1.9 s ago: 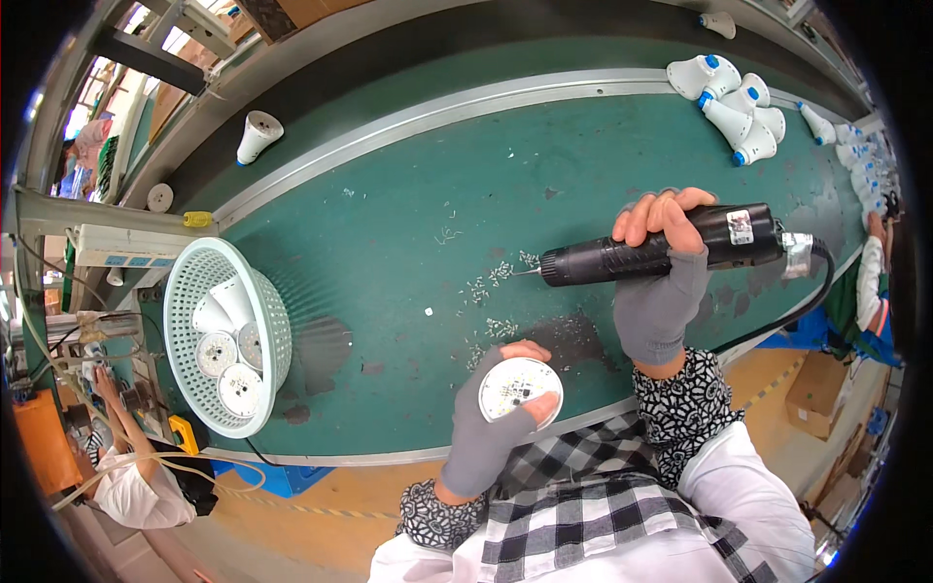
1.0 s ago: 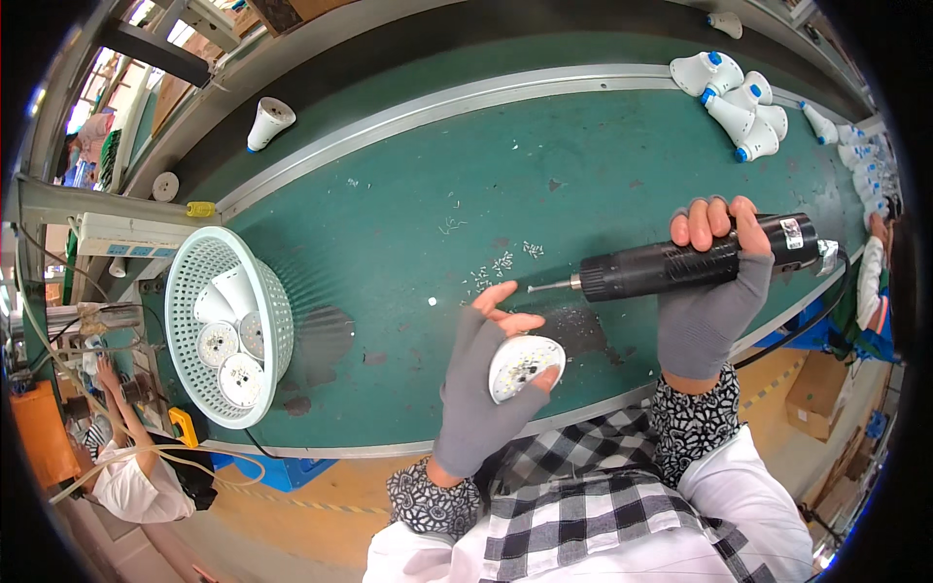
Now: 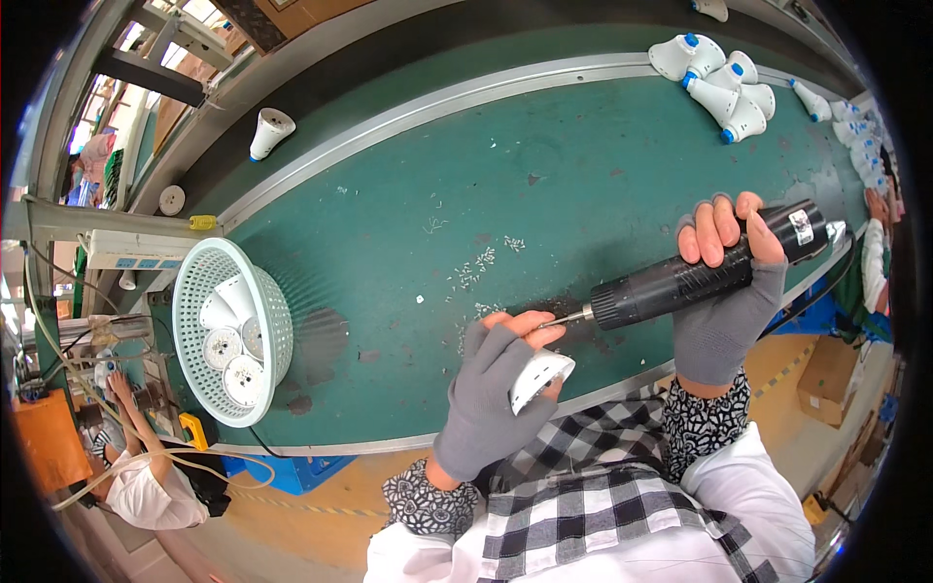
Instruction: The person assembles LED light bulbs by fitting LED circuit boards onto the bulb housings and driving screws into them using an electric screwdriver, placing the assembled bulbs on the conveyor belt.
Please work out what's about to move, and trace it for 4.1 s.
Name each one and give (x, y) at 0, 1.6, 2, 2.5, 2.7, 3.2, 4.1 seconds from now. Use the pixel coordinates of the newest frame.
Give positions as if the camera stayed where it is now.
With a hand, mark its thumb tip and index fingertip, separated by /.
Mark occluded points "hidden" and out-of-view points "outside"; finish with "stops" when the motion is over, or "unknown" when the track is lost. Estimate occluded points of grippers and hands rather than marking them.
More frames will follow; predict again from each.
black electric screwdriver: (703, 273) (726, 391) (752, 368) (588, 352) (683, 273) (589, 221) (694, 272)
white LED bulb with blue base: (538, 377) (528, 371) (546, 359) (517, 360) (453, 381) (464, 384) (525, 383)
left hand: (553, 380)/(557, 332) (553, 365)/(531, 337) (562, 359)/(547, 327) (536, 363)/(539, 325) (474, 379)/(471, 340) (487, 381)/(473, 353) (540, 383)/(545, 340)
right hand: (757, 218)/(748, 218) (763, 430)/(790, 368) (767, 400)/(795, 342) (559, 368)/(544, 332) (719, 229)/(705, 211) (597, 177)/(603, 170) (761, 209)/(747, 205)

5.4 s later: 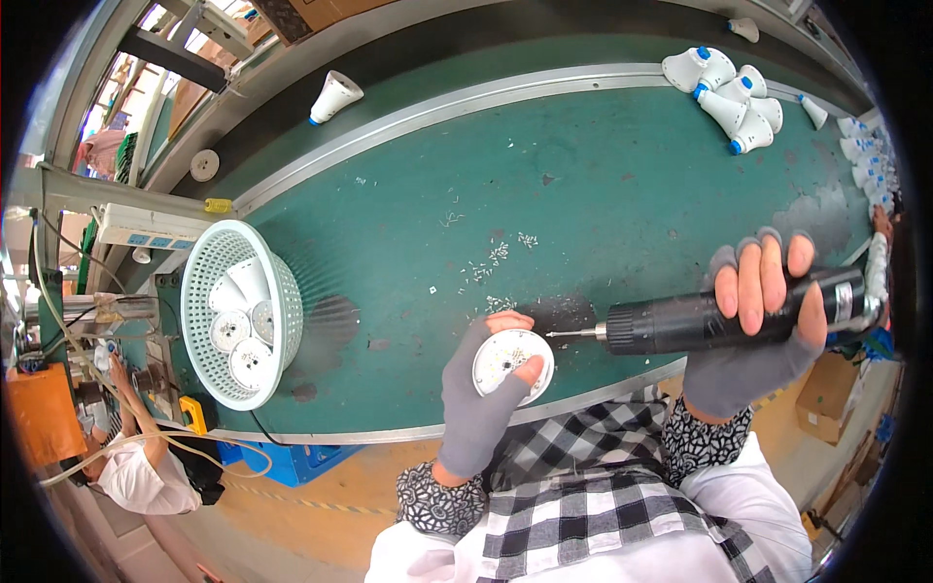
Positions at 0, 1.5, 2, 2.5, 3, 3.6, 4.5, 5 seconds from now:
black electric screwdriver: (732, 318) (742, 340) (772, 334) (717, 293) (707, 289) (698, 289) (697, 317) (648, 406)
white LED bulb with blue base: (513, 366) (537, 361) (556, 367) (522, 357) (544, 348) (504, 49) stops
white LED bulb with blue base: (335, 96) (335, 96) (335, 96) (335, 96) (335, 96) (335, 96) (626, 327) (590, 446)
left hand: (536, 366)/(526, 334) (560, 358)/(545, 327) (574, 363)/(561, 337) (467, 321)/(541, 320) (477, 300)/(541, 289) (506, 30)/(453, 4) (634, 385)/(572, 269) (568, 397)/(591, 373)
right hand: (821, 295)/(800, 262) (767, 375)/(765, 271) (770, 343)/(747, 277) (767, 233)/(748, 236) (744, 236)/(725, 237) (718, 259)/(701, 256) (682, 318)/(660, 274) (609, 422)/(610, 389)

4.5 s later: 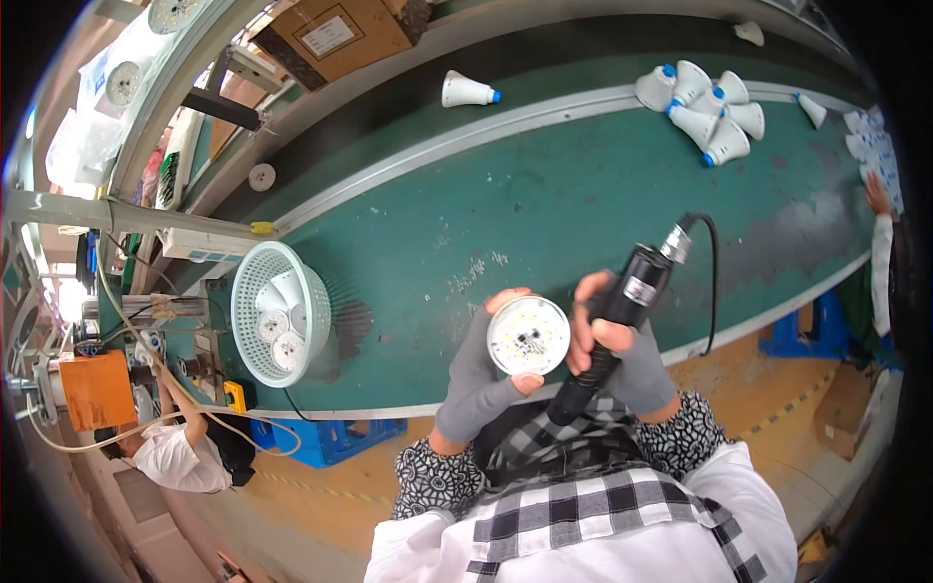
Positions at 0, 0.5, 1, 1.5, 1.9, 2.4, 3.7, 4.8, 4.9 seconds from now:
black electric screwdriver: (612, 331) (573, 401) (566, 381) (603, 271) (546, 227) (619, 264) (686, 379) (645, 475) (645, 473)
white LED bulb with blue base: (528, 335) (512, 408) (516, 388) (465, 369) (456, 362) (481, 379) (520, 429) (519, 406) (520, 406)
left hand: (541, 379)/(512, 290) (504, 385)/(529, 370) (526, 389)/(525, 355) (476, 367)/(483, 347) (467, 358)/(466, 339) (496, 383)/(493, 346) (530, 443)/(552, 412) (532, 408)/(526, 382) (536, 408)/(529, 382)
right hand: (593, 331)/(582, 295) (536, 408)/(544, 383) (535, 374)/(545, 363) (624, 232)/(628, 227) (536, 195)/(546, 189) (652, 200)/(649, 210) (718, 404)/(724, 339) (673, 535)/(718, 467) (671, 536)/(718, 470)

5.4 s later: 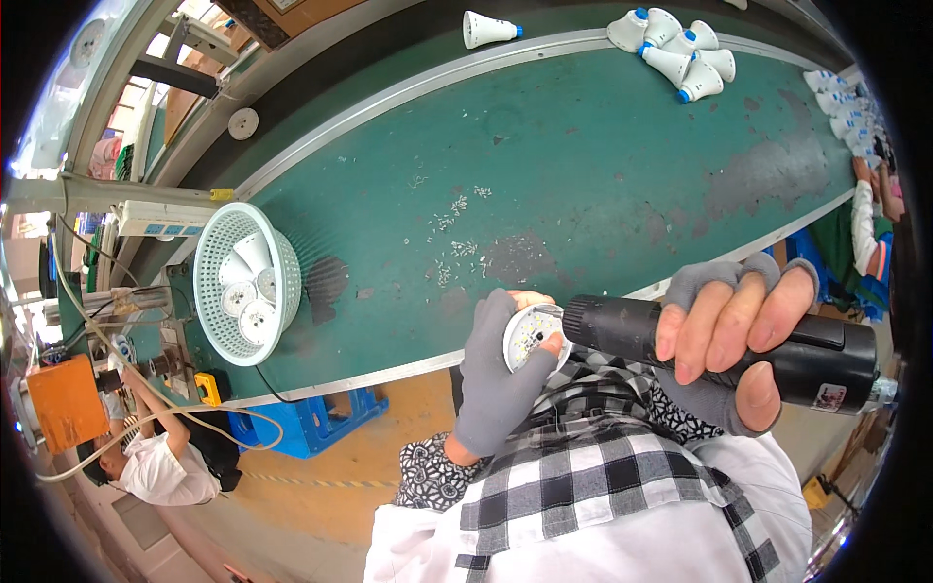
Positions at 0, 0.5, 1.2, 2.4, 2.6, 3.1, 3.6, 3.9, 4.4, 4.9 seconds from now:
black electric screwdriver: (717, 345) (615, 269) (594, 197) (652, 226) (658, 229) (663, 235) (683, 241) (715, 247) (708, 338) (698, 348)
white LED bulb with blue base: (536, 340) (486, 279) (469, 339) (512, 336) (515, 339) (520, 343) (530, 350) (504, 337) (512, 330) (516, 334)
left hand: (552, 342)/(544, 312) (504, 294)/(463, 250) (495, 344)/(489, 316) (527, 343)/(526, 291) (525, 343)/(527, 292) (526, 346)/(533, 298) (538, 353)/(546, 311) (539, 350)/(522, 314) (539, 327)/(513, 296) (540, 330)/(513, 302)
right hand: (752, 389)/(767, 327) (571, 284)/(572, 224) (593, 166)/(603, 152) (692, 173)/(688, 181) (699, 176)/(693, 186) (699, 185)/(698, 198) (680, 277)/(684, 219) (773, 229)/(767, 202) (744, 380)/(768, 327) (709, 394)/(746, 334)

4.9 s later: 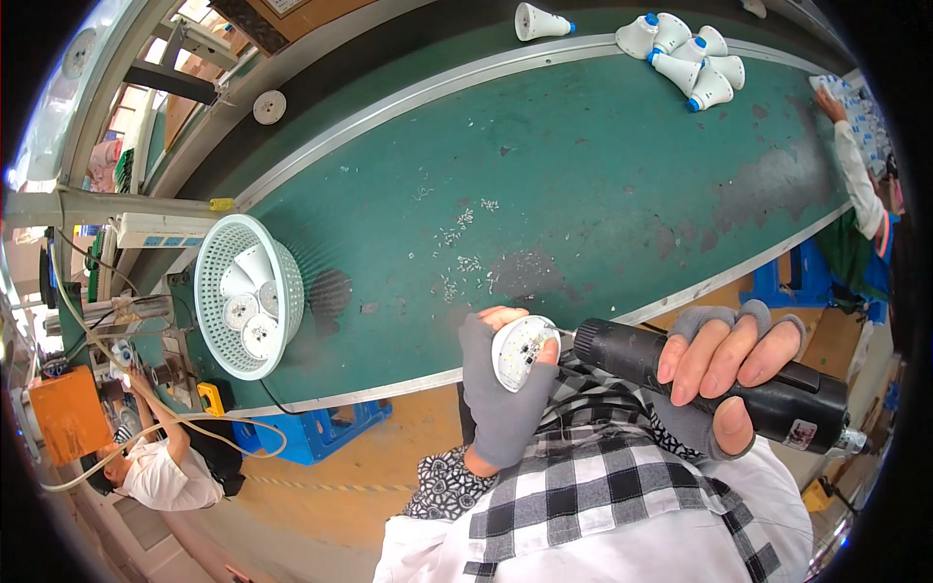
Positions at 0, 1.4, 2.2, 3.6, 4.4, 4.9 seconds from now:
black electric screwdriver: (710, 379) (622, 221) (669, 241) (702, 263) (731, 259) (724, 360)
white LED bulb with blue base: (525, 353) (470, 335) (526, 371) (549, 380) (538, 369) (508, 341)
left hand: (549, 348)/(521, 320) (499, 338)/(486, 313) (557, 388)/(554, 333) (565, 388)/(569, 335) (558, 386)/(549, 336) (532, 339)/(506, 306)
right hand: (718, 426)/(757, 365) (620, 196)/(631, 185) (704, 188)/(699, 189) (738, 216)/(737, 214) (770, 252)/(763, 216) (766, 391)/(784, 337)

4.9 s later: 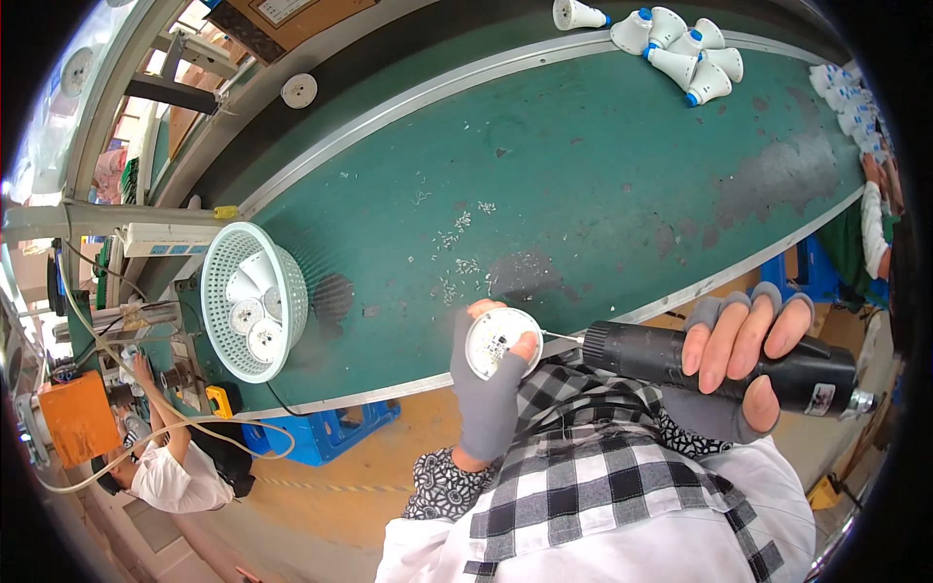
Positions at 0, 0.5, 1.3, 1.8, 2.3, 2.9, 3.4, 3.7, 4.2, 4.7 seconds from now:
black electric screwdriver: (717, 364) (709, 392) (693, 398) (697, 389) (755, 250) (680, 204) (588, 207) (616, 242) (627, 271) (630, 277)
white LED bulb with blue base: (503, 344) (508, 343) (513, 346) (526, 340) (491, 120) (540, 7) stops
white LED bulb with blue base: (299, 90) (299, 90) (299, 90) (299, 90) (299, 90) (319, 71) (492, 120) (603, 266) (604, 324) (600, 335)
left hand: (529, 341)/(503, 308) (522, 335)/(499, 307) (523, 337)/(500, 312) (534, 333)/(508, 307) (494, 131)/(474, 118) (334, 83)/(310, 76) (493, 178)/(482, 159) (545, 284)/(530, 216) (561, 317)/(552, 254) (571, 326)/(552, 263)
right hand: (761, 397)/(781, 340) (731, 443)/(767, 384) (690, 452)/(743, 401) (667, 432)/(719, 393) (768, 230)/(781, 226) (677, 185)/(688, 178) (547, 210)/(550, 168) (591, 276)/(563, 228) (600, 294)/(579, 246) (606, 304)/(576, 255)

